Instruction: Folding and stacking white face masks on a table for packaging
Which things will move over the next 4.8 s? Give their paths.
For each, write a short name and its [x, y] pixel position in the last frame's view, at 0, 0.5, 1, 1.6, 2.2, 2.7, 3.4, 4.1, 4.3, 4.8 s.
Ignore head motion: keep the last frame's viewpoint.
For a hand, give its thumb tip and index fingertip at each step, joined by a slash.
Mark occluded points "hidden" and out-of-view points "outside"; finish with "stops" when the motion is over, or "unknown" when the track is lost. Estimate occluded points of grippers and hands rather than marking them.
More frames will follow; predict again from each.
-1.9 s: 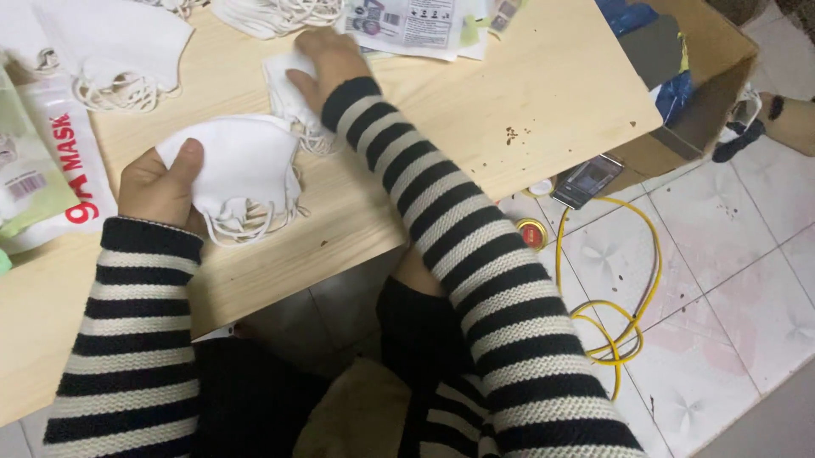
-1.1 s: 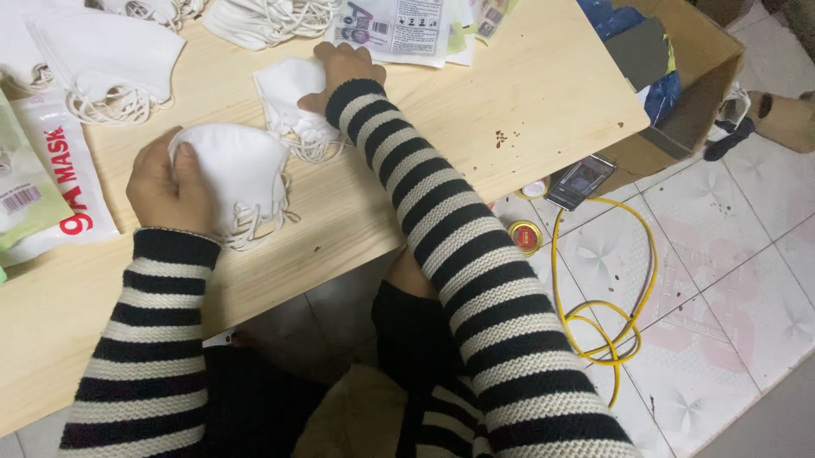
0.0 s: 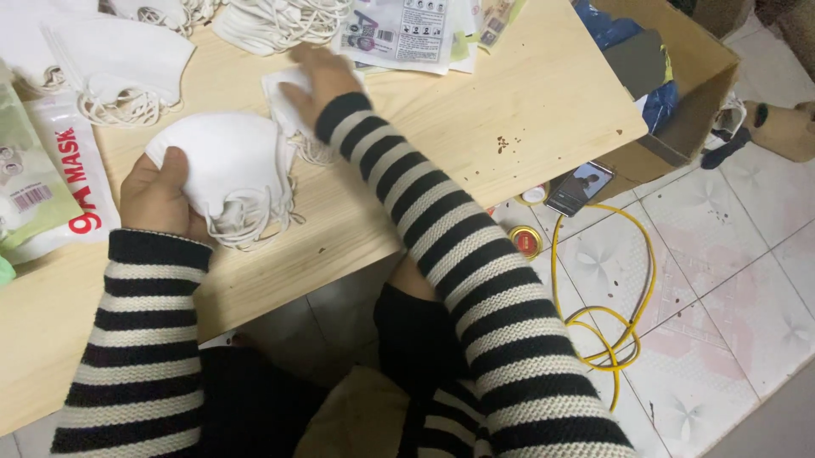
stack of white face masks: [227, 168] [232, 171] [234, 174] [234, 182] stops
white face mask: [290, 97] [290, 97] [293, 96] [225, 160] [237, 164] [237, 167] [234, 170] hidden hidden hidden
white face mask: hidden hidden hidden [311, 95] [311, 95] [301, 96] [254, 74] [231, 164] [232, 165] [237, 167]
left hand: [181, 149]/[183, 133] [189, 152]/[195, 137] [194, 154]/[201, 138] [160, 141]/[193, 144] [190, 151]/[200, 141] [193, 153]/[201, 141] [189, 155]/[202, 143] [186, 151]/[197, 149] [190, 154]/[199, 150] [192, 155]/[201, 152]
right hand: [282, 84]/[289, 56] [304, 111]/[333, 42] [305, 63]/[306, 58] [236, 121]/[241, 119] [294, 95]/[303, 74] [304, 113]/[325, 67] [280, 40]/[283, 41] [244, 105]/[254, 109] [305, 82]/[320, 61] [323, 97]/[327, 73]

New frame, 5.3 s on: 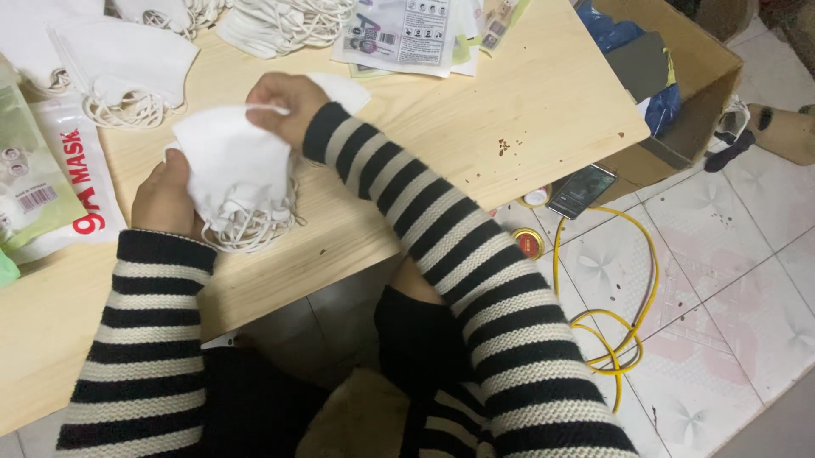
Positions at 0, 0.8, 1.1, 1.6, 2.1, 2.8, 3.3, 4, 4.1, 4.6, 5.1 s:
stack of white face masks: [239, 193] [241, 183] [246, 185] [245, 174] [248, 198] [249, 185] [248, 176] [247, 183] [238, 179] stops
white face mask: [232, 150] [237, 170] [246, 170] [240, 160] hidden hidden hidden hidden hidden hidden hidden
white face mask: [336, 94] [336, 94] [336, 94] [299, 97] [237, 131] [248, 172] [192, 170] hidden hidden hidden hidden
white face mask: hidden hidden hidden hidden hidden [306, 99] [304, 96] [233, 148] [228, 151] [235, 159] [238, 166]
white face mask: hidden hidden hidden hidden hidden hidden hidden [315, 92] [315, 92] [315, 92] [274, 39]
left hand: [170, 147]/[203, 171] [207, 162]/[156, 123] [210, 169]/[222, 156] [207, 155]/[206, 142] [140, 133]/[212, 157] [213, 160]/[223, 166] [194, 155]/[197, 141] [182, 141]/[201, 139] [188, 146]/[197, 137] [188, 149]/[192, 133] [197, 157]/[201, 147]
right hand: [248, 113]/[252, 111] [309, 121]/[333, 71] [313, 115]/[329, 76] [351, 86]/[336, 88] [259, 90]/[267, 96] [317, 113]/[339, 72] [329, 68]/[332, 69] [249, 112]/[255, 108] [241, 110]/[254, 113] [315, 111]/[334, 69] [310, 26]/[311, 29]

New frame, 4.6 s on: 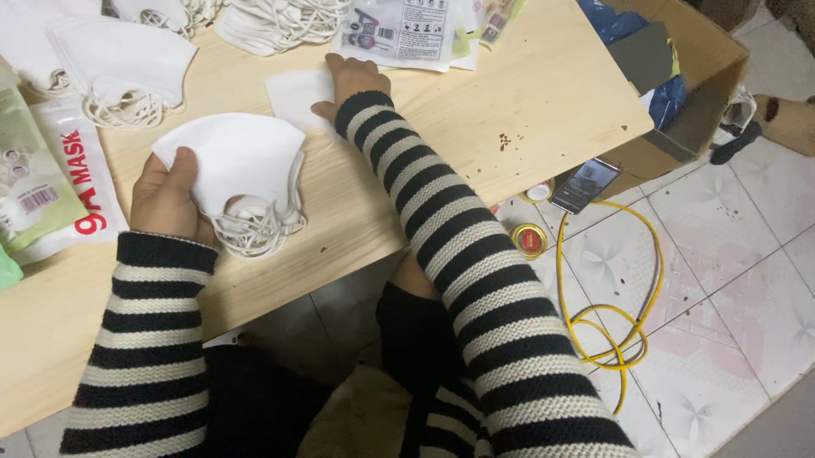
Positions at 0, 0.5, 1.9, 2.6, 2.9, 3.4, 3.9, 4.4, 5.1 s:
stack of white face masks: [238, 172] [241, 178] [186, 151] [207, 162] [213, 163] [192, 165] [211, 168] [219, 171] [198, 168]
white face mask: [303, 97] [269, 38] [185, 143] [203, 153] [208, 155] [188, 156] hidden hidden hidden
small bunch of white face masks: hidden hidden [290, 166] [300, 116] stops
white face mask: hidden hidden hidden [287, 97] [289, 96] [250, 92] [216, 159] [219, 164] [199, 163]
white face mask: hidden hidden hidden hidden hidden hidden [307, 96] [307, 96] [271, 83]
left hand: [188, 149]/[191, 132] [198, 157]/[201, 147] [151, 148]/[140, 126] [171, 152]/[164, 134] [175, 152]/[174, 139] [157, 156]/[158, 138] [139, 129]/[182, 138] [176, 152]/[178, 142] [157, 158]/[155, 140]
right hand: [315, 108]/[333, 66] [307, 23]/[308, 26] [285, 144]/[270, 108] [330, 96]/[314, 72] [323, 95]/[320, 79] [258, 78]/[264, 60] [224, 145]/[234, 131] [306, 108]/[329, 60] [286, 61]/[299, 54]

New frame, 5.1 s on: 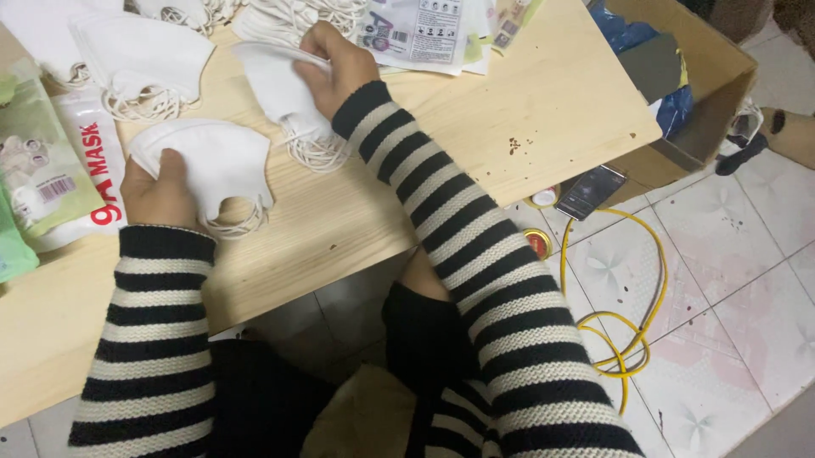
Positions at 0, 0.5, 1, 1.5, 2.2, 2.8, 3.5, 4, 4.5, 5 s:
stack of white face masks: [208, 165] [228, 167] [231, 169] [234, 168] [235, 176] [243, 174] [247, 180] [245, 195] [249, 190] [245, 180]
white face mask: [283, 84] [228, 156] [230, 158] [231, 157] hidden hidden hidden hidden hidden hidden
white face mask: hidden [319, 97] [319, 97] [292, 77] [234, 163] [241, 165] [248, 169] hidden hidden hidden
white face mask: hidden hidden hidden hidden [303, 98] [303, 98] [305, 94] [233, 105] [229, 136] [216, 145]
left hand: [169, 154]/[167, 136] [195, 141]/[193, 128] [190, 146]/[191, 135] [192, 148]/[194, 135] [170, 120]/[190, 129] [206, 158]/[196, 135] [214, 163]/[223, 152] [142, 125]/[199, 143] [184, 140]/[206, 133] [200, 153]/[203, 132]
right hand: [298, 62]/[311, 57] [235, 139]/[248, 126] [319, 106]/[340, 54] [327, 41]/[327, 39] [256, 130]/[258, 124] [321, 107]/[339, 54] [326, 66]/[330, 61] [265, 69]/[270, 61] [262, 94]/[266, 89] [269, 102]/[277, 93]

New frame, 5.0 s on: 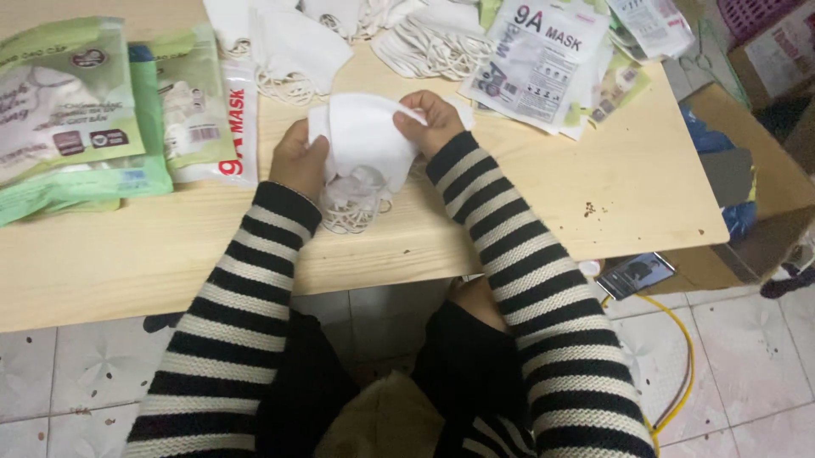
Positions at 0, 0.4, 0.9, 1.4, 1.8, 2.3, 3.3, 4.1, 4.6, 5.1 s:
white face mask: [369, 137] [349, 147] [335, 154] [357, 138] [349, 141] hidden hidden hidden hidden hidden
white face mask: hidden hidden [424, 114] [424, 114] [411, 115] [396, 117] [354, 157] hidden hidden hidden
white face mask: hidden hidden hidden hidden hidden hidden [415, 124] [370, 167] [359, 172] [355, 171]
white face mask: hidden hidden hidden hidden hidden hidden hidden [418, 87] [418, 87] [429, 105]
left hand: [324, 139]/[331, 122] [321, 105]/[326, 118] [324, 131]/[321, 125] [323, 130]/[327, 116] [299, 131]/[303, 122] [333, 133]/[341, 127] [334, 147]/[343, 140] [324, 139]/[336, 142] [337, 140]/[337, 145] [329, 153]/[335, 146]
right hand: [395, 114]/[403, 108] [380, 124]/[385, 116] [457, 126]/[458, 121] [430, 120]/[449, 79] [427, 120]/[436, 104] [405, 108]/[420, 102] [419, 130]/[440, 92] [386, 136]/[389, 124] [421, 128]/[444, 89] [425, 128]/[432, 109]

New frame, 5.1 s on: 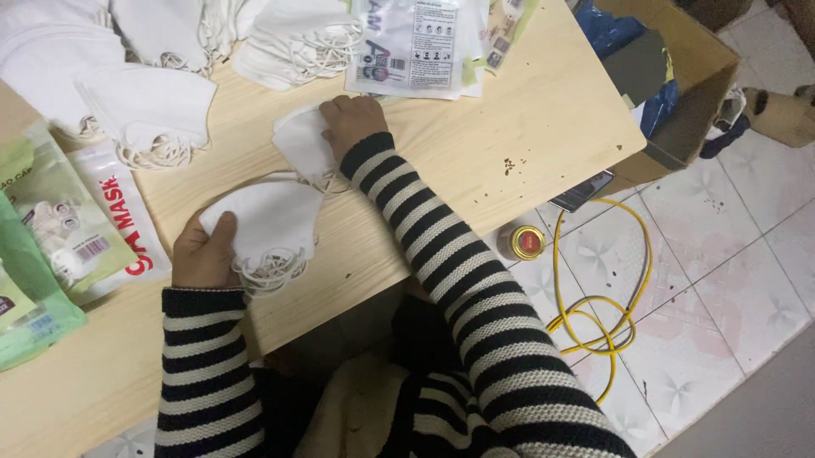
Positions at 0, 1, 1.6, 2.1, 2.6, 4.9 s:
white face mask: [306, 137] [235, 222] [267, 220] hidden hidden hidden
white face mask: hidden [317, 128] [306, 137] [268, 185] [268, 211] hidden
left hand: [230, 214]/[233, 203] [227, 209]/[222, 199] [238, 225]/[240, 200] [175, 198]/[240, 198] [226, 214]/[223, 209] unknown
right hand: [326, 133]/[324, 110] [266, 193]/[266, 168] [324, 140]/[328, 95] [279, 153]/[285, 141] [303, 137]/[314, 101] [583, 204]/[582, 214]

